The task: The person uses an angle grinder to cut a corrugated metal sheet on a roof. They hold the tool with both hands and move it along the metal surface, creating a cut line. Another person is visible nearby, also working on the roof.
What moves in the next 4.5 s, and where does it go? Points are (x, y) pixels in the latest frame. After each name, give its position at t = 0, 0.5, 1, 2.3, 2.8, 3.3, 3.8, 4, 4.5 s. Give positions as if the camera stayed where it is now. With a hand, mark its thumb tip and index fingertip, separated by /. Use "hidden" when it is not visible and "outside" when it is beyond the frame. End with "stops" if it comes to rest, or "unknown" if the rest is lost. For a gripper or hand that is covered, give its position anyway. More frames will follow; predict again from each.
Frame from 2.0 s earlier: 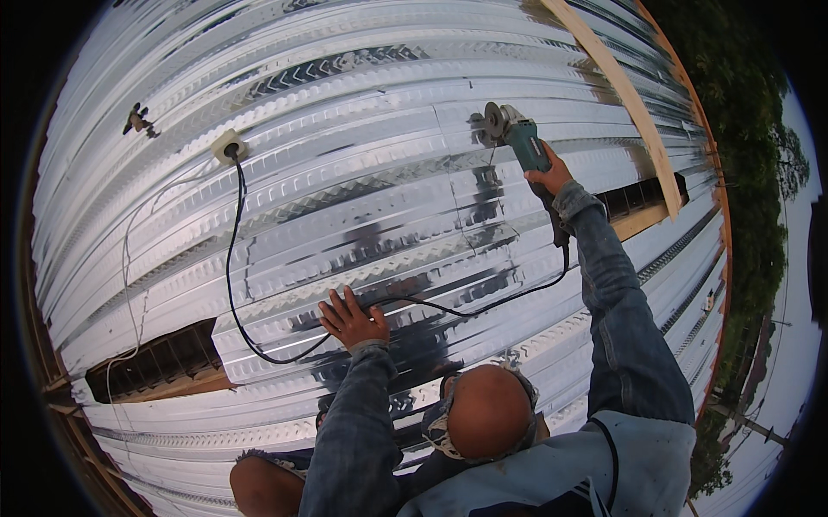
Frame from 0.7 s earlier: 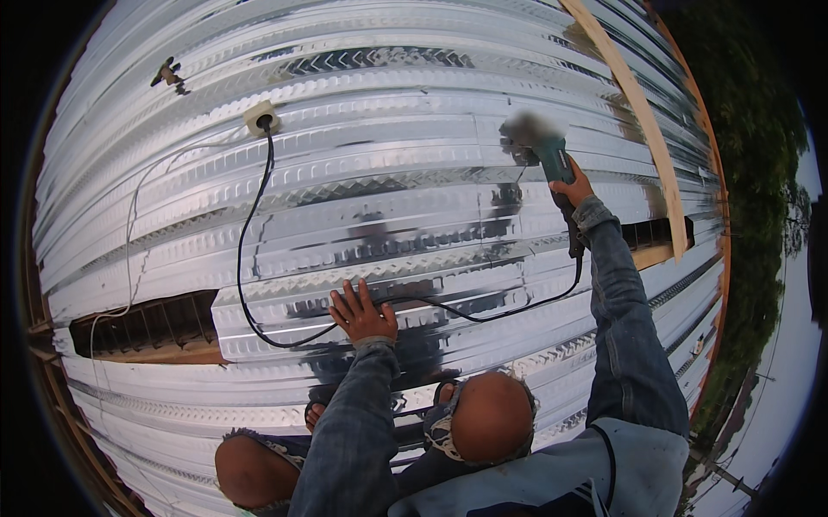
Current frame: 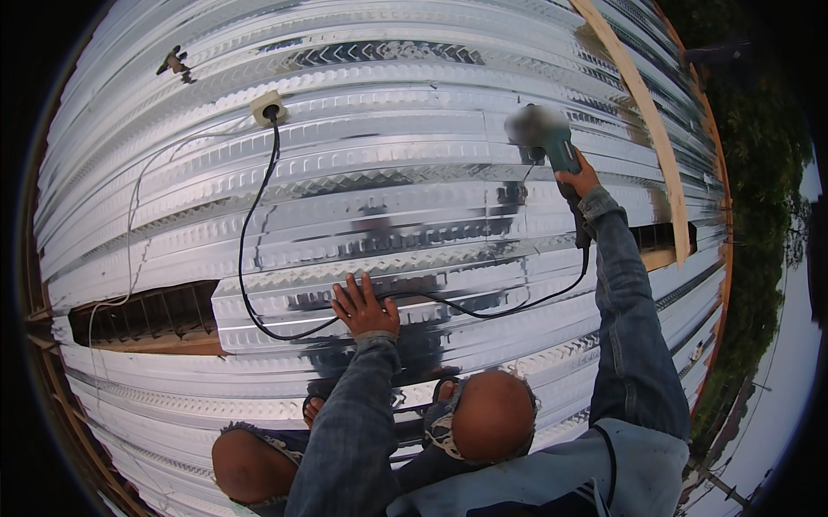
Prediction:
green angle grinder: (559, 151) (567, 171) (563, 175) (563, 180) (562, 172) (593, 190) (636, 358) (648, 441) (692, 472)
black power cord: (401, 295) (401, 295) (401, 295) (401, 295) (401, 295) (401, 295) (344, 331) (190, 471) hidden
right hand: (555, 174)/(571, 145) (562, 195)/(578, 165) (558, 201)/(575, 172) (558, 209)/(576, 176) (557, 198)/(573, 166) (587, 215)/(600, 195) (639, 369)/(631, 365) (648, 448)/(627, 452) (698, 473)/(671, 481)

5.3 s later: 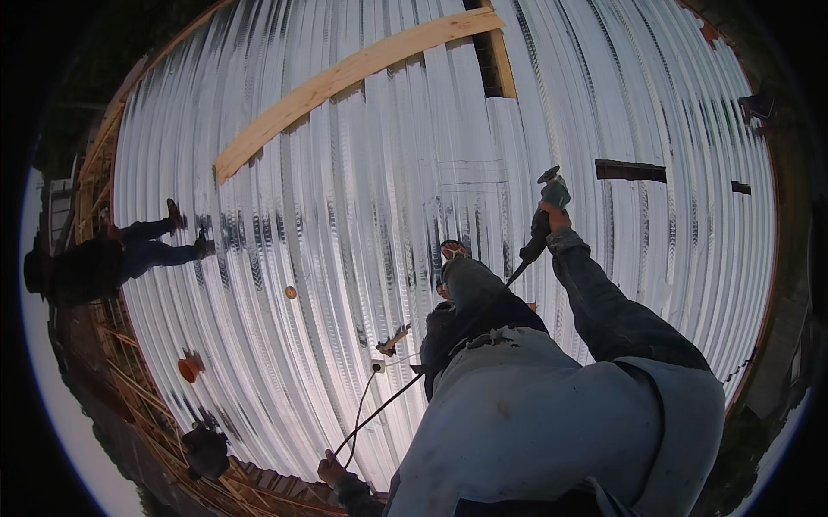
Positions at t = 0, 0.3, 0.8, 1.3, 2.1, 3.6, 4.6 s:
green angle grinder: (551, 204) (554, 234) (554, 181) (533, 194) stops
black power cord: (382, 408) (342, 388) (393, 283) (419, 223) (424, 224) stops
left hand: (326, 449)/(334, 467) (285, 404)/(289, 423) (339, 278)/(328, 282) (396, 212)/(393, 215) (414, 219)/(410, 221) stops
right hand: (542, 207)/(551, 210) (540, 234)/(557, 240) (545, 202)/(569, 179) (524, 208)/(544, 193) (527, 211)/(540, 194) stops

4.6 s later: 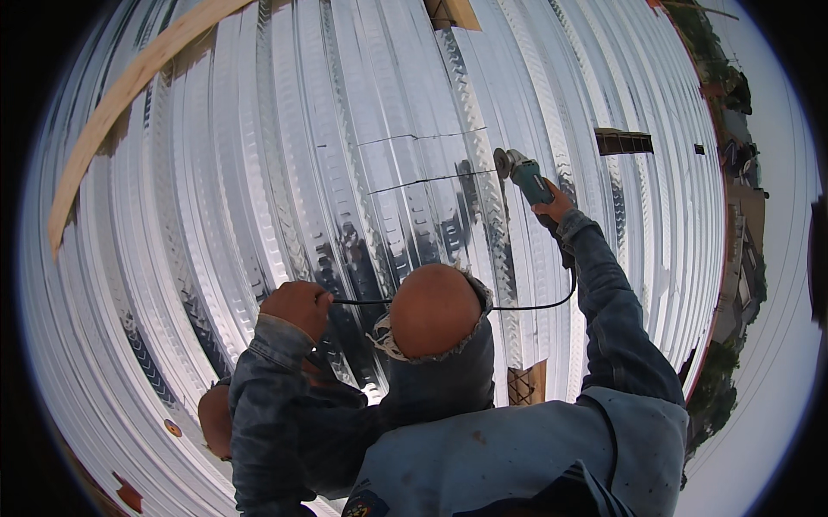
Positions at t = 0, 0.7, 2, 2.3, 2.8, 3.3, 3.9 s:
green angle grinder: (530, 182) (528, 172) (524, 156) (522, 153) (521, 152) (523, 165) (362, 130)
black power cord: (362, 302) (362, 301) (359, 300) (359, 300) (360, 303) (377, 295) (446, 302)
left hand: (328, 299)/(321, 300) (325, 297)/(319, 299) (320, 300)/(314, 303) (320, 300)/(314, 304) (323, 301)/(316, 306) (352, 315)/(341, 320) (403, 345)/(395, 336)
right hand: (531, 210)/(543, 176) (530, 199)/(540, 168) (522, 180)/(534, 152) (521, 177)/(533, 150) (519, 176)/(533, 149) (531, 180)/(507, 178) (404, 138)/(359, 108)

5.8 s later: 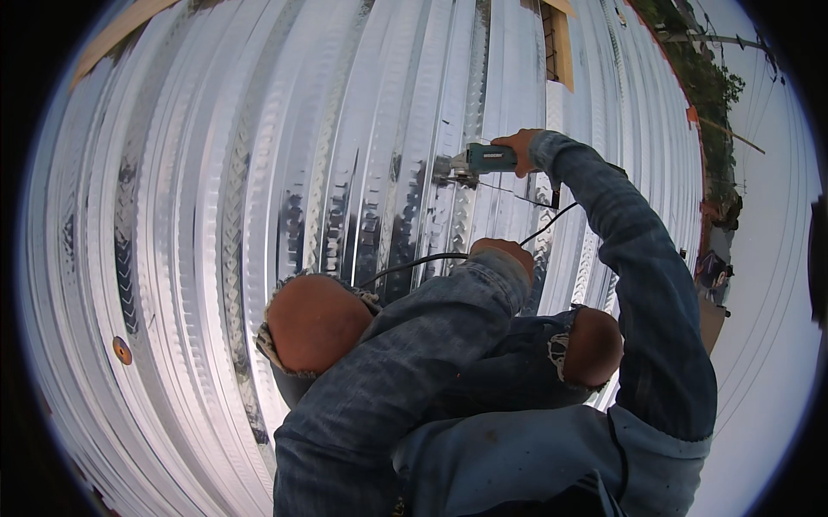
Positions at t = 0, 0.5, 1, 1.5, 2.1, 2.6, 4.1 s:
green angle grinder: (490, 159) (492, 156) (490, 156) (503, 118) (508, 111) (499, 110) (504, 99)
right hand: (525, 174)/(495, 144) (527, 173)/(497, 143) (523, 172)/(494, 144) (535, 141)/(508, 107) (541, 128)/(511, 99) (531, 127)/(501, 98) (531, 124)/(511, 87)

